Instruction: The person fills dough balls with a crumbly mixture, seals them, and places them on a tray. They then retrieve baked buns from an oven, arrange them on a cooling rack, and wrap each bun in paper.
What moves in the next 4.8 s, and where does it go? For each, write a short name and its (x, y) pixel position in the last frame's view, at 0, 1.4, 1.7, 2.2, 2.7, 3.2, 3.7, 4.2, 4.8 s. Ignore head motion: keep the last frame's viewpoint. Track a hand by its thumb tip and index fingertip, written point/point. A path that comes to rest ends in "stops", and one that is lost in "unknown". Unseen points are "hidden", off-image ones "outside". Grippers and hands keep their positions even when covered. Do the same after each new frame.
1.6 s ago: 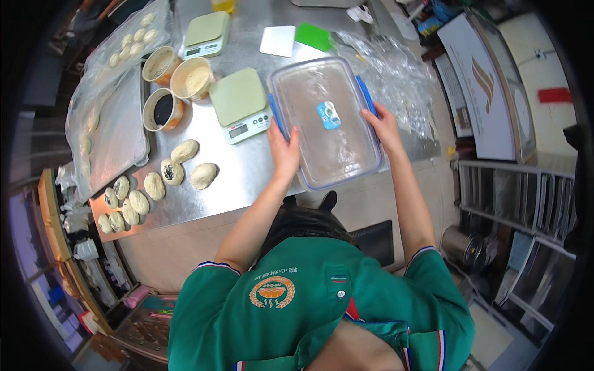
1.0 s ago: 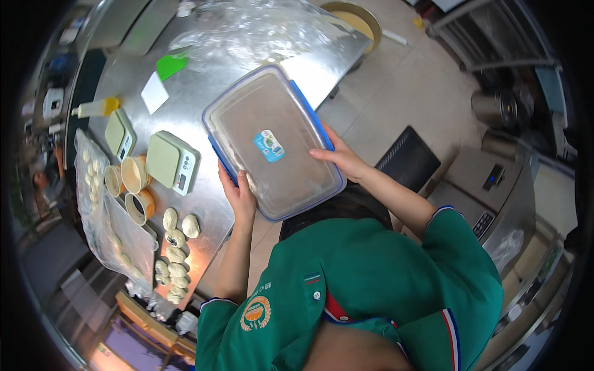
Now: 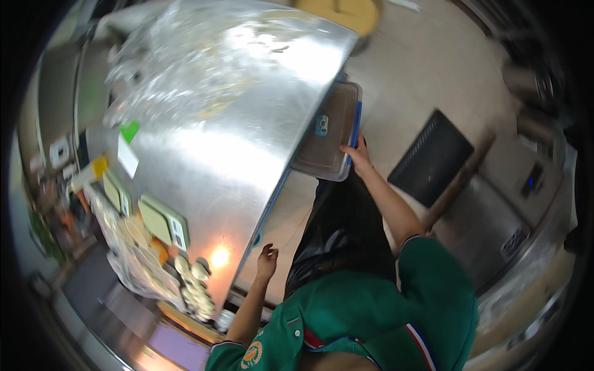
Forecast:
pale green kitchen scale: (163, 223) (163, 222) (157, 194) (152, 206) stops
metal baking tray with four dough balls: (144, 275) (144, 275) (144, 275) (144, 275) (144, 275) (160, 279) (153, 317) (203, 317) (471, 203)
clear plastic cover sheet: (135, 276) (135, 276) (135, 276) (148, 283) (159, 281) (159, 275) (151, 317) (196, 310) (470, 172)
left hand: (277, 249)/(272, 243) (274, 293)/(278, 291) (244, 316)/(242, 317) (151, 287)/(151, 291) (171, 296)/(166, 294) (176, 292)/(173, 290) (185, 343)/(180, 339) (174, 327)/(167, 317) (337, 179)/(352, 148)
right hand: (342, 147)/(354, 126) (178, 219)/(161, 221) (171, 189)/(155, 191) (144, 276)/(138, 278) (153, 272)/(152, 268) (162, 261)/(156, 254) (144, 283)/(144, 279) (274, 292)/(276, 281) (527, 274)/(520, 255)

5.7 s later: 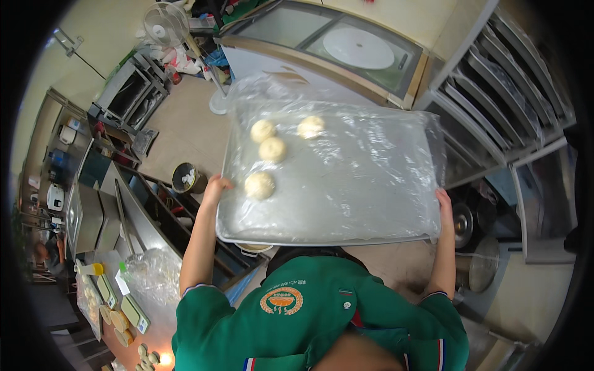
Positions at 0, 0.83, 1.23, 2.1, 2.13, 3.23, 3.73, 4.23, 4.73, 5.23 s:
metal baking tray with four dough balls: (329, 174) (263, 100) (238, 108) (238, 84) (237, 80) (306, 78) (304, 95) (304, 93) (301, 86) (303, 83)
clear plastic cover sheet: (331, 165) (259, 100) (236, 108) (236, 84) (235, 79) (310, 81) (307, 97) (306, 95) (304, 89) (305, 81)
sliding glass freezer lid: (283, 26) (283, 26) (283, 26) (332, 37) (331, 36) (336, 29) stops
left hand: (227, 184)/(228, 177) (198, 141)/(198, 138) (197, 132)/(196, 134) (184, 86)/(184, 86) (186, 80)/(186, 80) (275, 52)/(281, 54) (273, 63)/(273, 60) (270, 68)/(268, 65) (271, 60)/(270, 56) (327, 34)/(325, 35)
right hand: (437, 193)/(432, 192) (305, 42)/(311, 49) (263, 22)/(265, 28) (316, 32)/(321, 34) (315, 31)/(320, 34) (279, 56)/(285, 57) (283, 45)/(288, 45) (289, 36)/(294, 34) (292, 36)/(296, 33) (285, 33)/(288, 31)

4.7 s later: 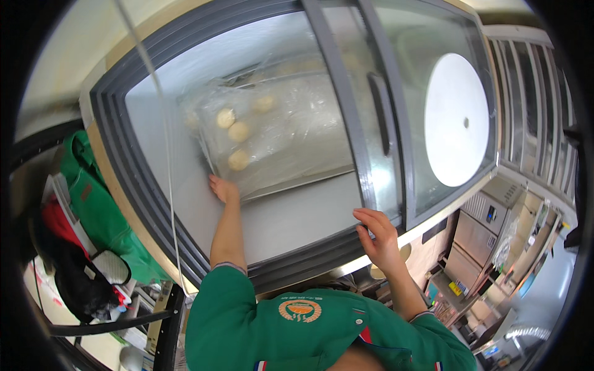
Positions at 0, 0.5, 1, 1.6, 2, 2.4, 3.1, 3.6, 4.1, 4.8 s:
sliding glass freezer lid: (404, 113) (402, 118) (312, 198) (474, 288) (474, 288) hidden hidden hidden hidden hidden
left hand: (227, 174)/(214, 169) (399, 146)/(387, 138) (235, 185)/(228, 187) (330, 162)/(320, 157) (448, 235)/(450, 230) (467, 222)/(468, 219) (465, 213)/(464, 209) (467, 253)/(467, 250) (458, 273)/(459, 270) (446, 288)/(446, 286)
right hand: (360, 227)/(358, 214) (368, 254)/(365, 244) (397, 263)/(396, 256) (395, 293)/(394, 290) (422, 278)/(422, 275) (413, 268)/(410, 267) (437, 284)/(435, 283) (430, 290)/(427, 289) (416, 301)/(414, 300) (418, 317)/(416, 316)

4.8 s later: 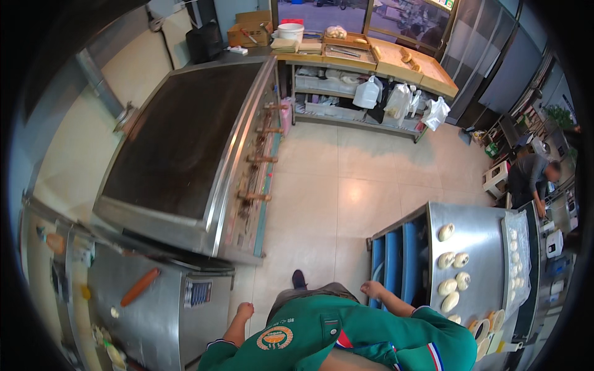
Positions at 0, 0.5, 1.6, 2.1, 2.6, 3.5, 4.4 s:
metal tongs: (343, 51) (343, 51) (340, 52) (327, 55) (310, 103) (307, 114) (328, 74)
wire oven rack with wooden handle: (265, 131) (265, 131) (265, 131) (265, 131) (269, 127) (307, 139) (296, 135)
round golden flatbread: hidden hidden hidden hidden hidden (270, 126) (313, 75)
left hand: (254, 303)/(254, 308) (295, 191)/(297, 197) (308, 158)/(303, 165) (273, 146)/(270, 157) (283, 133)/(286, 137) (353, 143)/(359, 143) (341, 150)/(348, 151)
right hand: (361, 289)/(362, 288) (362, 189)/(366, 179) (347, 59)/(349, 54) (340, 63)/(340, 61) (328, 105)/(321, 105) (312, 116)/(313, 120) (340, 82)/(333, 85)

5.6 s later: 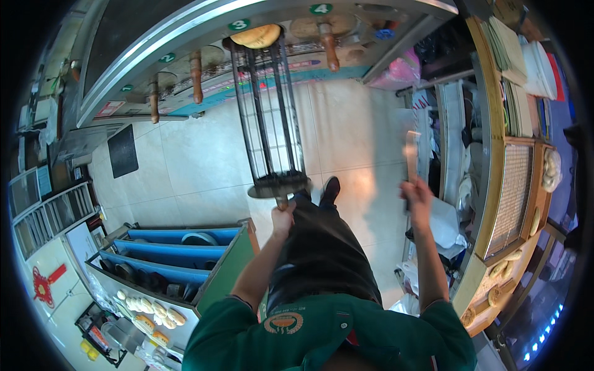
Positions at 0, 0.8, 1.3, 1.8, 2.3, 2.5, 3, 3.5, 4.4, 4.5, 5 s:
metal tongs: (411, 167) (291, 95) (461, 183) (476, 312) (474, 315) (477, 306) (480, 295) (460, 236) (234, 127) (231, 127) (321, 146)
wire oven rack with wooden handle: (268, 121) (282, 134) (267, 66) (259, 47) (256, 57) stops
wire oven rack with wooden handle: (196, 72) (196, 72) (196, 72) (196, 72) hidden hidden hidden (195, 73) (212, 138) (213, 140) (214, 142)
round golden flatbread: (255, 36) (269, 66) (472, 139) (494, 295) (489, 293) (489, 293) hidden hidden hidden hidden hidden
round flatbread with green flecks: hidden hidden hidden hidden hidden hidden hidden hidden (179, 109) (180, 115) (294, 112)
left hand: (294, 204)/(292, 213) (307, 230)/(304, 235) (259, 112)/(257, 118) (244, 52)/(235, 68) (250, 60)/(242, 72) (252, 64)/(244, 74) (214, 103)/(216, 107) (213, 75)/(211, 82) (245, 211)/(242, 222) (245, 213)/(242, 224) (242, 215)/(239, 225)
right hand: (409, 189)/(408, 181) (301, 111)/(299, 113) (457, 216)/(454, 200) (473, 314)/(467, 315) (468, 319)/(462, 321) (474, 309)/(469, 311) (472, 308)/(478, 308) (444, 256)/(446, 251) (243, 138)/(243, 140) (239, 136)/(240, 138) (329, 172)/(325, 169)

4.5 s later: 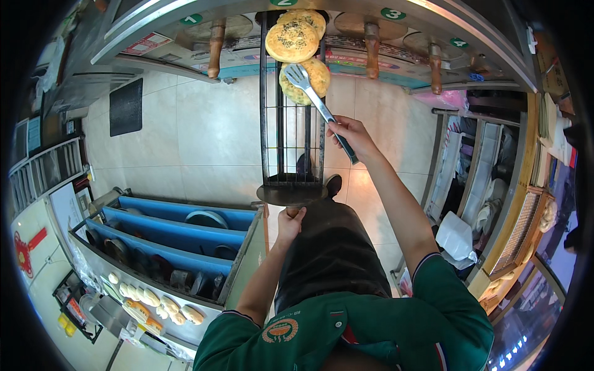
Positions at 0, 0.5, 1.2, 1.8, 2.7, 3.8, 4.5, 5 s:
metal tongs: (320, 110) (411, 158) (387, 160) (411, 166) (340, 141) (498, 258) (308, 143) (251, 122)
wire oven rack with wooden handle: (292, 119) (288, 121) (288, 117) (285, 120) (289, 114) (280, 34) (292, 40) (292, 40)
wire oven rack with wooden handle: (216, 48) (216, 48) (216, 48) (216, 48) (216, 48) (216, 48) (220, 39) (231, 107)
round flatbread with green flecks: (304, 81) (445, 138) (528, 248) (528, 248) (528, 248) (528, 248) hidden hidden
round flatbread with black sesame: (292, 41) (292, 41) (292, 41) (429, 129) (519, 256) (519, 256) hidden hidden
round flatbread with black sesame: (305, 20) (305, 20) (305, 20) (305, 20) (305, 20) (515, 259) hidden hidden
left hand: (304, 206)/(300, 219) (294, 207)/(290, 217) (299, 206)/(295, 218) (294, 211)/(291, 218) (301, 211)/(297, 221) (280, 40)/(274, 46) (234, 62)/(227, 73) (240, 188)/(236, 190)
right hand: (331, 124)/(326, 125) (415, 185)/(408, 180) (399, 181)/(395, 180) (410, 190)/(405, 185) (353, 158)/(348, 159) (498, 256)/(493, 250) (319, 174)/(318, 162) (267, 133)/(266, 138)

